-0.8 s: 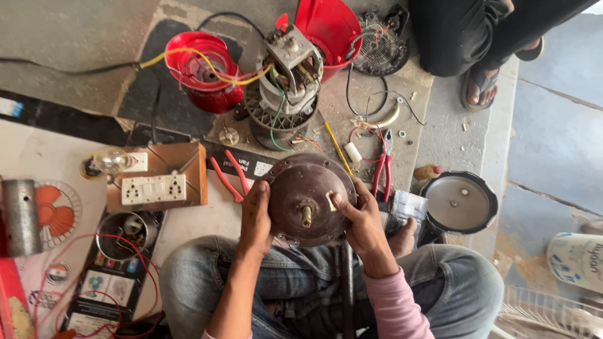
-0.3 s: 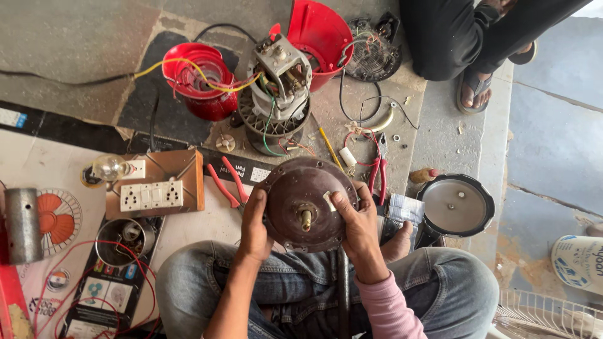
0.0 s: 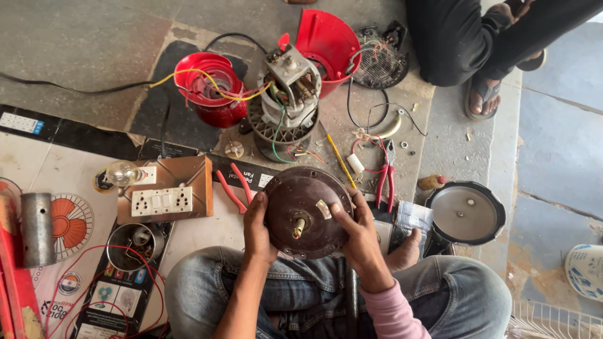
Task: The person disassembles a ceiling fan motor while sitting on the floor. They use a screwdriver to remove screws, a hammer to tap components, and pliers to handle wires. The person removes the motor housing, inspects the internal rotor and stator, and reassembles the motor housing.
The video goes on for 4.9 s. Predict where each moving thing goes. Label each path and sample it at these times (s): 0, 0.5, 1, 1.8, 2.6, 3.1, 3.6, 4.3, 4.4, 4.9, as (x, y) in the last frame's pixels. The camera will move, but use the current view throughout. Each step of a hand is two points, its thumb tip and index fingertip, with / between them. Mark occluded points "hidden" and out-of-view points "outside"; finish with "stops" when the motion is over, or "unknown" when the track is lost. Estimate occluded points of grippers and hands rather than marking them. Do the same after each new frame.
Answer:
hammer with dark handle: (351, 298) (351, 298) (351, 298) hidden (342, 337) (322, 331) (288, 310) (302, 310) (295, 318) (306, 327)
left hand: (260, 195)/(276, 189) (265, 200)/(281, 187) (295, 203)/(273, 201) (302, 194)/(266, 183) (299, 194)/(267, 182) (297, 193)/(261, 180) (298, 195)/(257, 180) (295, 194)/(247, 182) (295, 194)/(245, 182) (295, 195)/(248, 186)
right hand: (335, 207)/(338, 187) (349, 199)/(348, 191) (309, 212)/(320, 196) (315, 203)/(339, 181) (338, 281)/(343, 246) (347, 265)/(351, 237) (320, 247)/(329, 217) (324, 240)/(327, 208) (322, 243)/(325, 212) (328, 255)/(334, 223)

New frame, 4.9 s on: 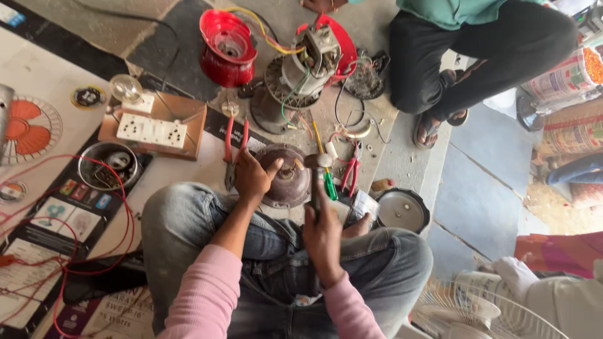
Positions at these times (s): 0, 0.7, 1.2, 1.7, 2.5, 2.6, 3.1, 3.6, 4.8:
round brown ceiling fan motor: (284, 176) (284, 177) (286, 176) (289, 175) (293, 171) (293, 170) (301, 175) (291, 181) (289, 189)
hammer with dark handle: (317, 217) (312, 203) (318, 209) (341, 230) (344, 201) (344, 202) (347, 205) (346, 204) (345, 218)
left hand: (287, 154)/(244, 138) (288, 156)/(243, 138) (288, 155)/(245, 137) (276, 150)/(255, 143) (272, 149)/(272, 145) (275, 150)/(273, 144) (288, 158)/(278, 147) (275, 152)/(272, 152) (283, 161)/(271, 155)
right hand: (307, 207)/(319, 181) (304, 197)/(314, 172) (307, 199)/(318, 174) (356, 207)/(335, 206) (347, 195)/(347, 189) (346, 196)/(348, 189) (350, 198)/(351, 194) (350, 197)/(353, 192) (320, 225)/(347, 201)

